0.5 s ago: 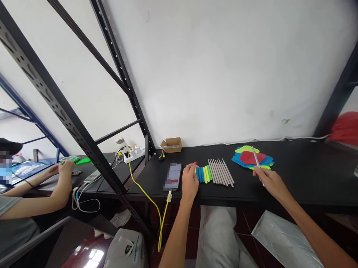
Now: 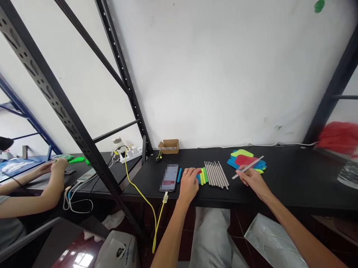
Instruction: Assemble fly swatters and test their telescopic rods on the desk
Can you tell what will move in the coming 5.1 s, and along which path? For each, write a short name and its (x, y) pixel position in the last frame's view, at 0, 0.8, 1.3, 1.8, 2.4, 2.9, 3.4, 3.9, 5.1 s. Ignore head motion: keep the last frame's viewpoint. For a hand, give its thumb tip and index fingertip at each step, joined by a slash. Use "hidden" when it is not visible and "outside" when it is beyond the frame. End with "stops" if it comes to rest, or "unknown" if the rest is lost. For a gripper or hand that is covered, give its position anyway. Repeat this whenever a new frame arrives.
silver telescopic rod: (248, 167) (234, 170) (231, 171) (230, 173) (223, 171) (222, 173) stops
red handle grip: (199, 172) (210, 178) (210, 178) (209, 180) stops
left hand: (194, 178)/(202, 170) (213, 179)/(213, 176) (214, 180)/(214, 177) (214, 180)/(215, 176) (212, 179)/(212, 176) (212, 179)/(212, 177) (212, 180)/(212, 177) (212, 180)/(213, 177) (215, 180)/(214, 177)
right hand: (237, 170)/(239, 170) (231, 171)/(230, 171) (232, 170)/(226, 172) (228, 173)/(223, 175) (236, 168)/(234, 169) (233, 169)/(231, 172) (230, 171)/(229, 174) stops

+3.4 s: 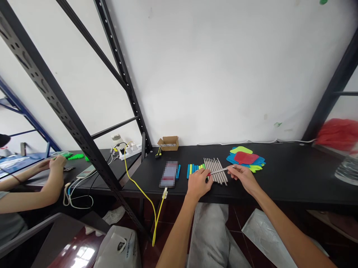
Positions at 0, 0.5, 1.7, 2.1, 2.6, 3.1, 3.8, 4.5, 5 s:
right hand: (229, 168)/(228, 170) (227, 169)/(226, 171) (228, 169)/(227, 171) (227, 168)/(228, 173) (253, 160)/(255, 153) (242, 163)/(252, 150) (245, 159)/(251, 156) (241, 164)/(246, 158) (238, 164)/(245, 159)

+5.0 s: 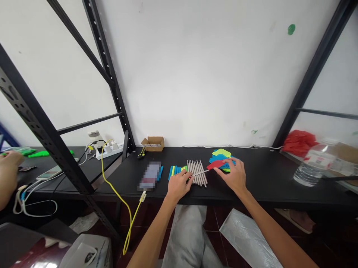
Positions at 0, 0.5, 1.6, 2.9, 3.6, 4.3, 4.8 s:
silver telescopic rod: (200, 173) (200, 173) (199, 173) (197, 172) (197, 171) (197, 173) (190, 160)
red swatter head: (219, 165) (221, 166) (218, 166) (215, 165) (214, 166) (214, 166) (207, 158)
left hand: (193, 177)/(193, 176) (192, 178)/(192, 176) (191, 177)/(192, 176) (189, 176)/(190, 175) (189, 176)/(190, 175) (189, 177)/(190, 175) (184, 162)/(184, 162)
right hand: (218, 168)/(224, 163) (216, 169)/(224, 165) (223, 168)/(223, 164) (225, 167)/(221, 161) (224, 168)/(220, 162) (223, 169)/(220, 161) (220, 168)/(219, 161)

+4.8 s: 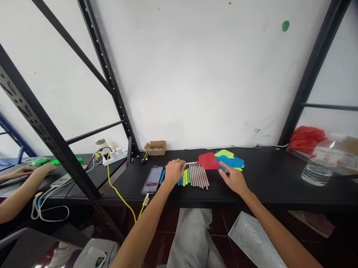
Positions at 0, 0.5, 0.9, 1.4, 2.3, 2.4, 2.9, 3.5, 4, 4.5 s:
silver telescopic rod: (191, 163) (189, 156) stops
red swatter head: (209, 161) (202, 155) stops
silver telescopic rod: (205, 176) (205, 176) (205, 176) (205, 176) (211, 173) (211, 172) (215, 168) (220, 166) (218, 167) (213, 170)
blue handle grip: hidden hidden hidden hidden hidden hidden hidden (176, 173) (190, 178) (191, 179)
left hand: (185, 166)/(186, 165) (184, 156)/(185, 156) (183, 157)/(184, 156) (192, 178)/(188, 171) (181, 176)/(178, 172) (181, 176)/(178, 172) (176, 178)/(177, 173) (176, 175)/(178, 169) (189, 181)/(194, 177) (194, 181)/(195, 177)
right hand: (221, 171)/(221, 163) (220, 171)/(218, 164) (220, 172)/(218, 166) (219, 173)/(217, 171) (210, 173)/(212, 178) (212, 171)/(213, 176) (214, 168)/(215, 173) (217, 167)/(217, 169) (217, 167)/(215, 166) (213, 169)/(210, 169)

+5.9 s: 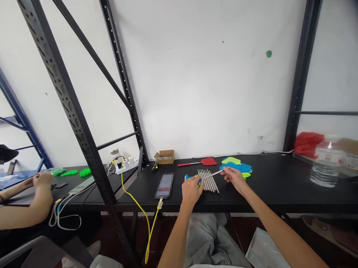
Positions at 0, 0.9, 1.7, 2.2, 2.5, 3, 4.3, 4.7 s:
right hand: (224, 168)/(223, 170) (224, 168)/(224, 172) (224, 168)/(224, 171) (223, 168)/(223, 172) (223, 169)/(224, 175) (222, 169)/(223, 175) (241, 169)/(241, 167) (235, 171)/(239, 171)

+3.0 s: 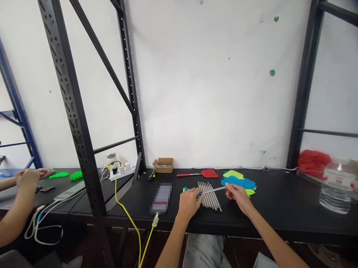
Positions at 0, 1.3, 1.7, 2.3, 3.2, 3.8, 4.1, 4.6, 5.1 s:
blue swatter head: (238, 182) (237, 185) (239, 186) (263, 174) (243, 180) (243, 181) (242, 180) stops
right hand: (226, 184)/(227, 191) (245, 185)/(245, 183) (239, 187)/(243, 187) (260, 182)/(263, 183) (234, 181)/(233, 184) (233, 181)/(233, 186) (232, 182)/(232, 186) (232, 182)/(230, 184) (231, 182)/(228, 182)

